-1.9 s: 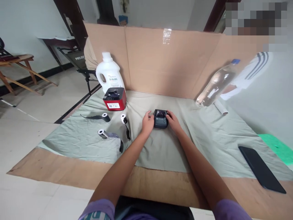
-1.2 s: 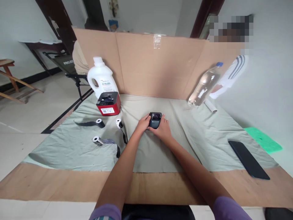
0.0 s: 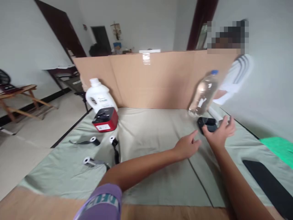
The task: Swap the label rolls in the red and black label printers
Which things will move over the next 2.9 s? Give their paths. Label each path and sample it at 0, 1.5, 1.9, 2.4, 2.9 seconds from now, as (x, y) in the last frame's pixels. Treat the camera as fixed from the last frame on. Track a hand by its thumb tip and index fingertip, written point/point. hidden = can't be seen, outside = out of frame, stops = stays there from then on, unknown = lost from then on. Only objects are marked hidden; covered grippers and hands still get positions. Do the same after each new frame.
red label printer with black lid: (105, 120) (123, 114) (153, 132) (155, 136) (155, 136)
left hand: (200, 140)/(197, 129) (113, 118)/(116, 115) (143, 137)/(143, 128) (151, 146)/(145, 132) (151, 146)/(145, 133)
right hand: (201, 126)/(222, 117) (125, 132)/(133, 114) (153, 150)/(159, 133) (155, 153)/(161, 137) (156, 153)/(163, 137)

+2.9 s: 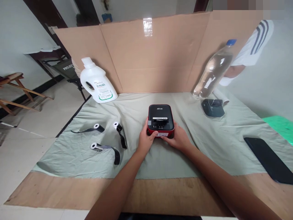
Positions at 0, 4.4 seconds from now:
red label printer with black lid: (161, 120) (158, 127)
left hand: (158, 130)/(150, 117) (152, 129)/(148, 121)
right hand: (162, 136)/(169, 121) (145, 113)/(148, 120)

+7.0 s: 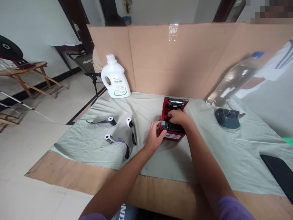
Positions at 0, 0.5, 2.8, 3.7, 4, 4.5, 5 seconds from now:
black label roll with white core: (112, 121) (112, 121) (140, 107) (180, 115) (174, 113) (169, 116) hidden
black label roll with crinkled tail: hidden (171, 113) (128, 112) stops
right hand: (171, 121)/(169, 120) (171, 115)/(168, 113) (136, 116)/(134, 110) (177, 119)/(173, 108) (177, 116)/(174, 114) (175, 118)/(171, 118) (186, 106)/(187, 109)

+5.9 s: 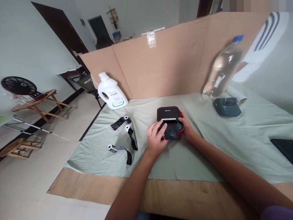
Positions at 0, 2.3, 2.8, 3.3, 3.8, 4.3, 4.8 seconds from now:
small black label printer: (227, 108) (227, 108) (227, 108) (202, 115) (171, 125) (171, 131) (172, 130)
red label printer with black lid: (170, 123) (118, 108) stops
left hand: (166, 134)/(167, 125) (116, 113)/(113, 107) unknown

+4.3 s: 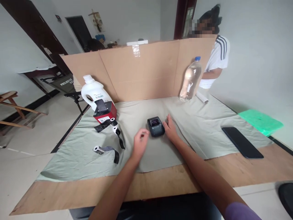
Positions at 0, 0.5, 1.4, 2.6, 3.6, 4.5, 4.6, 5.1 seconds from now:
left hand: (149, 132)/(151, 133) (151, 127)/(149, 120) (147, 134)/(151, 125) (147, 130)/(145, 120) (146, 133)/(151, 124) stops
right hand: (163, 121)/(168, 113) (159, 125)/(162, 117) (152, 134)/(160, 120) (151, 133)/(161, 120) (151, 133)/(159, 121) stops

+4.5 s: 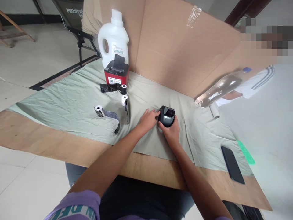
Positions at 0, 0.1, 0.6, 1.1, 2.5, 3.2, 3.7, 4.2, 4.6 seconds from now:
small black label roll: hidden hidden hidden hidden (169, 115) (174, 105) (103, 93) (105, 101) hidden
left hand: (153, 119)/(161, 112) (152, 119)/(161, 112) (152, 119)/(161, 112) (156, 120)/(160, 107) (173, 116)/(171, 115) (172, 108)/(177, 104) (101, 94)/(103, 88) (109, 105)/(109, 100) (122, 96)/(122, 92)

